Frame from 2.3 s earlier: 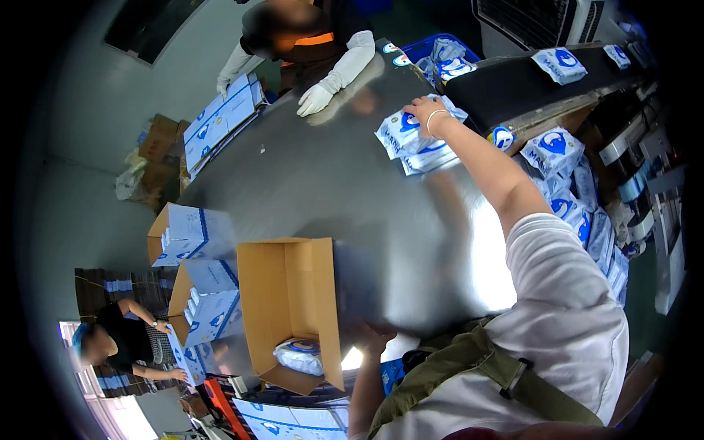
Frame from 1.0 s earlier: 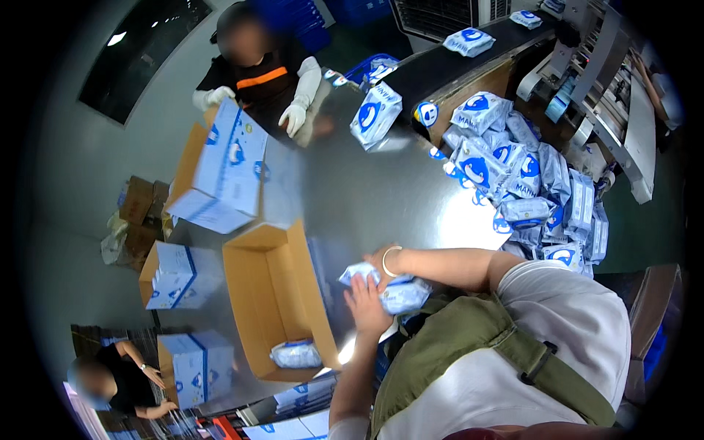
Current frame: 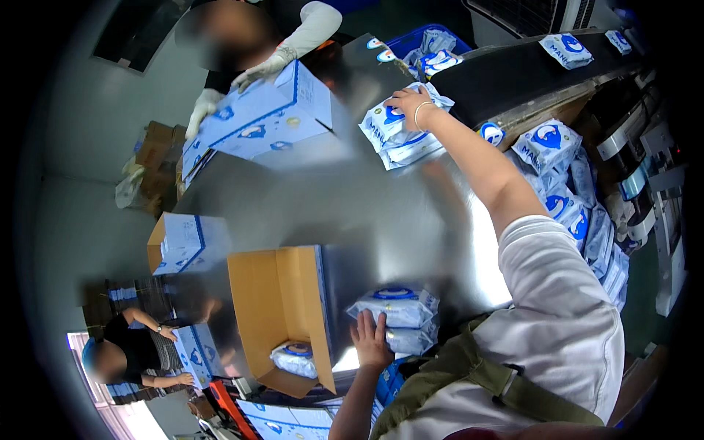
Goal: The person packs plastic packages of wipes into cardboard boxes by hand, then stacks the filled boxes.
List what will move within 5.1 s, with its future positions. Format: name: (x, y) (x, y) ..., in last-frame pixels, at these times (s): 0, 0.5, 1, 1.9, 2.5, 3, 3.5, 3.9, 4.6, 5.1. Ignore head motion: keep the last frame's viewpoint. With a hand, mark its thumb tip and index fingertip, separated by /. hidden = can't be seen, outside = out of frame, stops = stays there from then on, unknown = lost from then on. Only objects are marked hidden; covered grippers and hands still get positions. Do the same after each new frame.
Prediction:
blue printed cardboard box: (283, 319) (283, 319) (283, 319) (283, 319) (292, 321) (288, 338) (196, 349) stops
blue printed cardboard box: (286, 423) (286, 423) (286, 423) (286, 423) (286, 423) outside (292, 433) outside (312, 340) (334, 359)
pair of wipes packs: (396, 321) (405, 299) (406, 283) (303, 275) (192, 352) stops
pair of wipes packs: (405, 126) (436, 236) (418, 225) (295, 215) (199, 352) stops
left hand: (386, 342)/(382, 314) (389, 336)/(387, 309) (383, 331)/(385, 326) (272, 355)/(270, 343) (314, 375)/(314, 365) (318, 430)/(301, 434) (352, 437)/outside outside (303, 395)/(264, 397) (325, 398)/(325, 367)
right hand: (410, 121)/(392, 108) (447, 271)/(429, 241) (405, 228)/(409, 205) (264, 241)/(259, 225) (345, 232)/(345, 228) (364, 313)/(360, 309) (323, 402)/(313, 381) (286, 386)/(290, 386) (381, 317)/(395, 306) (398, 333)/(404, 323)

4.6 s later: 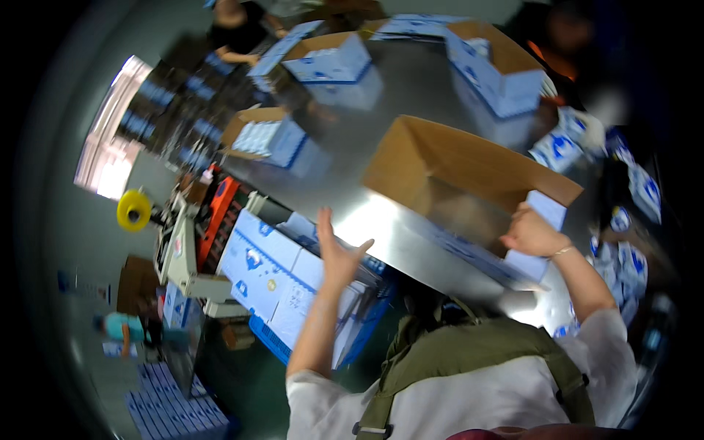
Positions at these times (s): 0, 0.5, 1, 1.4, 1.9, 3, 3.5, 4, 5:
blue printed cardboard box: (468, 198) (472, 226) (469, 220) (515, 166) (496, 216) (445, 191) (432, 203) (447, 200) (408, 175)
blue and white wipes pack: hidden hidden hidden hidden hidden hidden (610, 156) (580, 222) (369, 211)
left hand: (372, 242)/(329, 210) (399, 261)/(416, 237) (380, 214)/(370, 217) (475, 230)/(471, 204) (453, 236)/(458, 203) (378, 202)/(375, 197) (370, 211)/(365, 207) (378, 205)/(373, 200) (346, 181)/(338, 175)
right hand: (509, 239)/(521, 241) (499, 264)/(506, 263) (493, 255)/(503, 215) (560, 241)/(562, 224) (518, 246)/(536, 228) (476, 233)/(478, 206) (584, 175)/(584, 155) (557, 258)/(574, 234) (520, 273)/(533, 256)

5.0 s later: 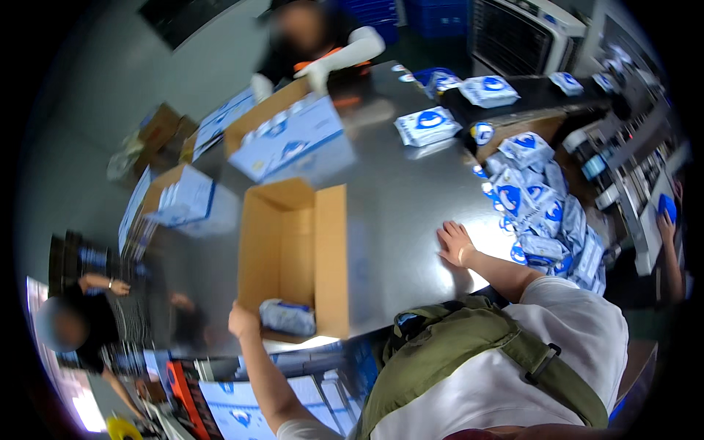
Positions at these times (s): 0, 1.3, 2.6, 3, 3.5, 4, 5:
pair of wipes packs: hidden (455, 249) (400, 285) (397, 286) (396, 280) (399, 266) (286, 254)
pair of wipes packs: hidden hidden (456, 113) (426, 121) (440, 193) (435, 192) (304, 174)
left hand: (250, 307)/(241, 306) (382, 341)/(376, 330) (395, 308)/(387, 277) (397, 310)/(385, 280) (391, 300)/(391, 271) (383, 294)/(357, 279) (278, 288)/(267, 289)
right hand: (441, 252)/(439, 231) (469, 268)/(453, 252) (478, 135)/(472, 109) (438, 112)/(423, 97) (454, 198)/(436, 178) (432, 187)/(429, 167) (315, 160)/(305, 146)

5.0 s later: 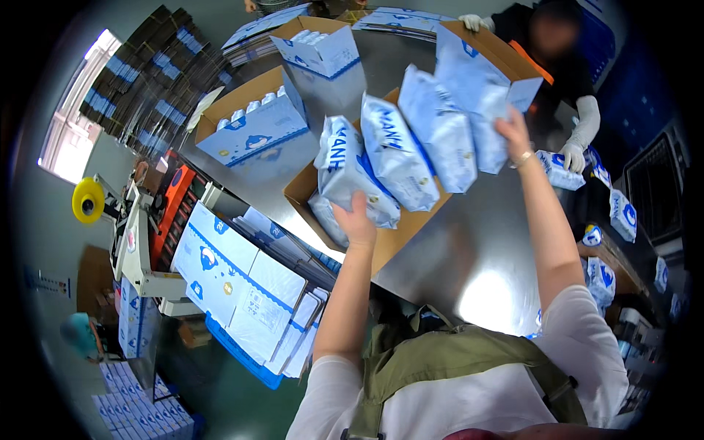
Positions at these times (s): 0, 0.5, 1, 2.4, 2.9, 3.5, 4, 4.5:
blue printed cardboard box: (368, 203) (376, 177) (338, 201) (259, 111) stops
blue printed cardboard box: (236, 280) (236, 280) (236, 280) (251, 210) (430, 227) (444, 242) (479, 216) (461, 219)
pair of wipes packs: (376, 165) (367, 189) (367, 189) hidden hidden hidden hidden hidden
pair of wipes packs: (462, 123) (411, 154) (411, 154) hidden hidden hidden hidden hidden
left hand: (364, 191)/(349, 181) (374, 245)/(372, 223) (280, 239)/(261, 219) (309, 330)/(300, 308) (335, 241)/(332, 194) (368, 212)/(336, 175) (439, 277)/(436, 270) (463, 285)/(466, 267)
right hand: (491, 125)/(487, 105) (450, 130)/(452, 129) (402, 259)/(401, 243) (361, 156)/(344, 161) (468, 269)/(479, 267) (473, 250)/(482, 200) (524, 276)/(540, 243) (482, 239)/(511, 232)

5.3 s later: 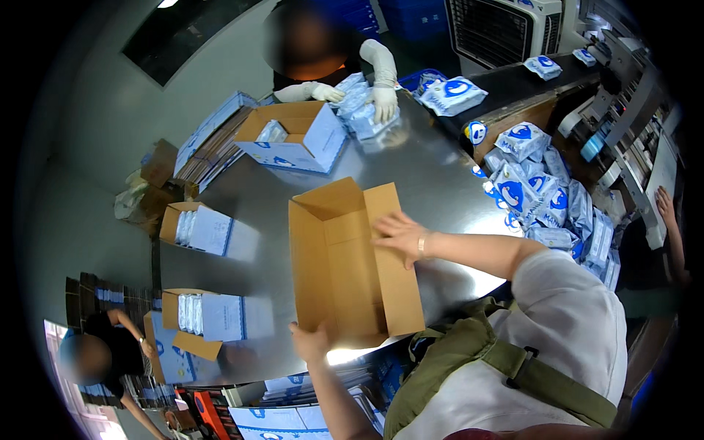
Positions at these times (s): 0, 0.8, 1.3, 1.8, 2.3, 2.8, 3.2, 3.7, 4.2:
blue printed cardboard box: (354, 264) (343, 272) (345, 264) (353, 262) (313, 281) (309, 286) stops
blue and white wipes pack: (452, 96) (419, 124) (430, 200) (352, 324) (304, 340) stops
pair of wipes packs: hidden hidden hidden hidden hidden (421, 128) (406, 166) (419, 289) (401, 273)
left hand: (322, 323)/(300, 323) (311, 328)/(296, 330) (306, 326)/(300, 326) (304, 317)/(304, 322) (269, 329)/(261, 332) (415, 319)/(392, 303) (410, 317)/(388, 304) (407, 316)/(400, 316) (410, 301)/(381, 289)
right hand: (408, 265)/(376, 237) (425, 139)/(410, 117) (443, 216)/(442, 183) (360, 326)/(352, 309) (458, 268)/(455, 243) (440, 125)/(418, 107) (410, 152)/(394, 145) (426, 287)/(405, 262) (391, 260)/(387, 246)

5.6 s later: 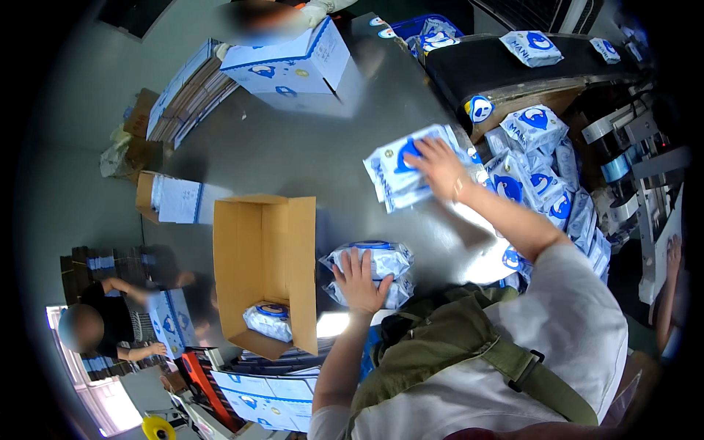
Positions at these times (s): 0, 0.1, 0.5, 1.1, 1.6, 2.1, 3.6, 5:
blue printed cardboard box: (266, 275) (266, 275) (266, 275) (266, 275) (266, 275) (276, 289) (154, 385) hidden
blue printed cardboard box: (264, 401) (264, 401) (264, 401) (264, 401) (264, 401) (264, 401) (242, 344) (329, 228)
pair of wipes packs: (368, 275) (370, 278) (373, 277) (379, 278) (259, 285) (274, 295) hidden hidden
pair of wipes packs: (414, 167) (417, 194) (412, 168) (426, 196) (261, 217) (312, 234) hidden hidden
left hand: (390, 278)/(366, 253) (393, 281)/(371, 255) (363, 303)/(333, 302) (371, 297)/(354, 286) (263, 294)/(255, 296) (307, 339)/(294, 327) (343, 390)/(317, 373) (336, 293)/(314, 280)
right hand: (430, 177)/(408, 156) (433, 222)/(412, 193) (409, 174)/(404, 138) (452, 181)/(431, 170) (254, 196)/(246, 173) (333, 195)/(327, 192) (231, 237)/(231, 246) (414, 252)/(405, 213)

